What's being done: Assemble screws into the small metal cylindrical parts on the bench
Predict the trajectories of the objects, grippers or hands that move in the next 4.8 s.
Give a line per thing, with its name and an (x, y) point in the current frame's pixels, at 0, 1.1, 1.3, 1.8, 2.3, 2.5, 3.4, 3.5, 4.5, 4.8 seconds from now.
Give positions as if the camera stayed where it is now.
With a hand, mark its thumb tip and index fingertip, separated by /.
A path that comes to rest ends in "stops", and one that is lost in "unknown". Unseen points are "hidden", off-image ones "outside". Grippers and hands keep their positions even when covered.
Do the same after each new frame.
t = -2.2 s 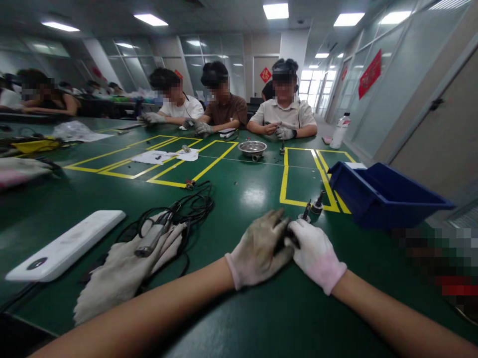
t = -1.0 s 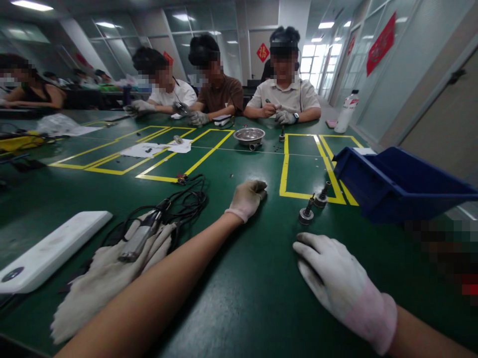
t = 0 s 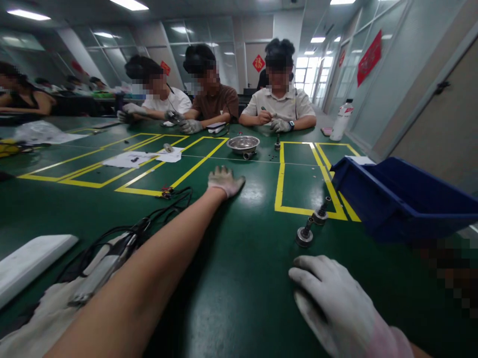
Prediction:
metal cylindrical part with dark shaft: (305, 233) (273, 204) (267, 199) (280, 211) (243, 229) (248, 230) (254, 240) (258, 241) stops
metal cylindrical part with dark shaft: (320, 215) (300, 211) (297, 210) (314, 210) (298, 231) (302, 231) (280, 230) (278, 231) (279, 245) (279, 231)
right hand: (301, 292)/(289, 279) (288, 230)/(289, 214) (297, 222)/(297, 216) (304, 218)/(311, 210) (301, 212)/(294, 229) (306, 212)/(291, 232) (270, 245)/(272, 251) (270, 245)/(270, 249) (278, 238)/(281, 242) (274, 243)/(278, 239)

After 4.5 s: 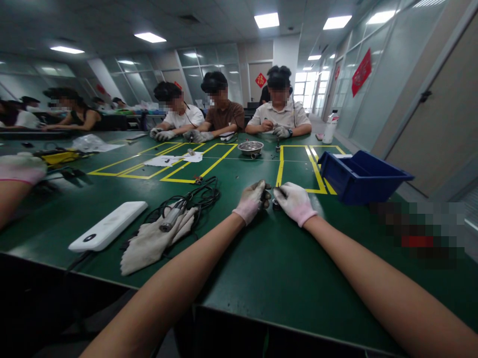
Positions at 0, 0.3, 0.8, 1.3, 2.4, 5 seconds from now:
metal cylindrical part with dark shaft: (265, 197) (265, 197) (261, 203) (262, 209) (258, 206) (257, 199)
metal cylindrical part with dark shaft: (276, 201) (277, 195) (283, 193) hidden (283, 188) (283, 188)
left hand: (266, 180)/(269, 187) (265, 181)/(269, 188) (269, 185)/(271, 194) (271, 188)/(273, 204) (249, 177)/(265, 188) unknown
right hand: (275, 191)/(277, 198) (273, 197)/(276, 199) (283, 188)/(284, 182) (273, 202)/(268, 195) (268, 210)/(269, 207) (266, 202)/(264, 201)

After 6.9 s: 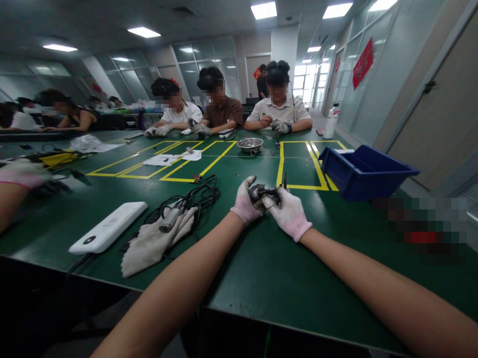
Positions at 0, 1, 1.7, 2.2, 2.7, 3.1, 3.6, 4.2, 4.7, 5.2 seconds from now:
metal cylindrical part with dark shaft: (269, 197) (270, 205) (270, 207) (282, 200) (293, 194) (276, 204) (274, 201) (272, 203) (295, 191) (281, 200)
left hand: (255, 177)/(260, 188) (256, 187)/(254, 189) (262, 193)/(262, 189) (268, 195)/(269, 191) (280, 217)/(275, 200) (266, 204)/(270, 201) (263, 199)/(265, 194) (258, 196)/(258, 193) (251, 183)/(250, 180) (254, 187)/(254, 182)
right hand: (267, 197)/(268, 193) (273, 196)/(272, 198) (274, 194)/(277, 201) unknown

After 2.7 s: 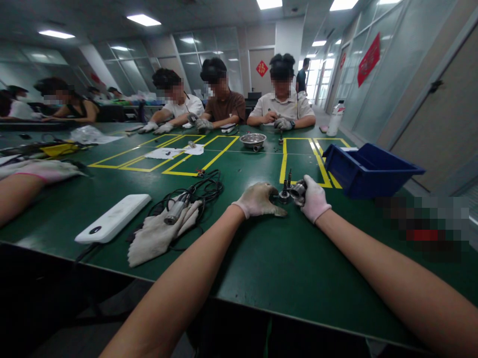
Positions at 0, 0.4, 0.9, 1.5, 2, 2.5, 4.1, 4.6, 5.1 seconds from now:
metal cylindrical part with dark shaft: (297, 190) (281, 199) (280, 196) (277, 198) (300, 187) (286, 196) (298, 188) (298, 188) (305, 186)
metal part with thin shaft: (266, 192) (265, 193) (263, 188) (258, 185) (253, 183) (254, 184) (256, 186) (256, 185) (252, 181)
left hand: (284, 212)/(279, 196) (270, 199)/(274, 197) (267, 195)/(269, 190) (262, 191)/(262, 188) (255, 178)/(254, 175) (258, 183)/(258, 177) (261, 183)/(260, 180) (257, 179)/(259, 176) (254, 179)/(255, 174)
right hand: (304, 175)/(303, 184) (283, 189)/(284, 195) (288, 187)/(284, 189) (281, 191)/(279, 195) (310, 177)/(310, 185) (296, 178)/(291, 188) (310, 177)/(304, 182) (309, 177)/(308, 182) (308, 179)/(311, 184)

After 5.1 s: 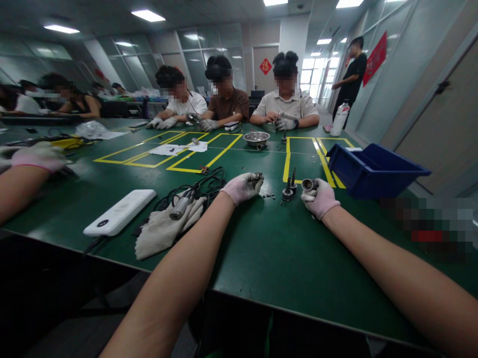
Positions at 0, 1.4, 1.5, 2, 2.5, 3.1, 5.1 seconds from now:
metal cylindrical part with dark shaft: (308, 185) (288, 193) (288, 193) (301, 183) (301, 182) (299, 184) hidden
left hand: (258, 177)/(259, 172) (263, 185)/(266, 182) (262, 187)/(266, 183) (269, 192)/(276, 179) (284, 198)/(276, 180) (264, 181)/(253, 167) (230, 146)/(221, 143)
right hand: (312, 178)/(315, 183) (290, 184)/(289, 189) (291, 183)/(291, 188) (298, 180)/(300, 183) stops

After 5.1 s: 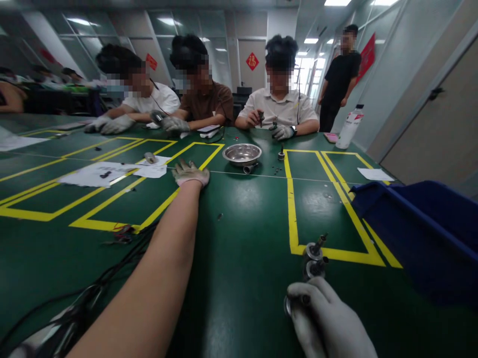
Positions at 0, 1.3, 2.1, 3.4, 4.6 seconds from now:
metal cylindrical part with dark shaft: hidden (333, 297) (316, 268) (334, 292) (336, 302)
metal cylindrical part with dark shaft: (314, 265) (262, 243) (279, 247) (282, 289) (277, 279)
left hand: (206, 168)/(191, 163) (287, 276)/(264, 251) (318, 301)/(291, 248) (312, 311)/(299, 274) (309, 319)/(302, 293)

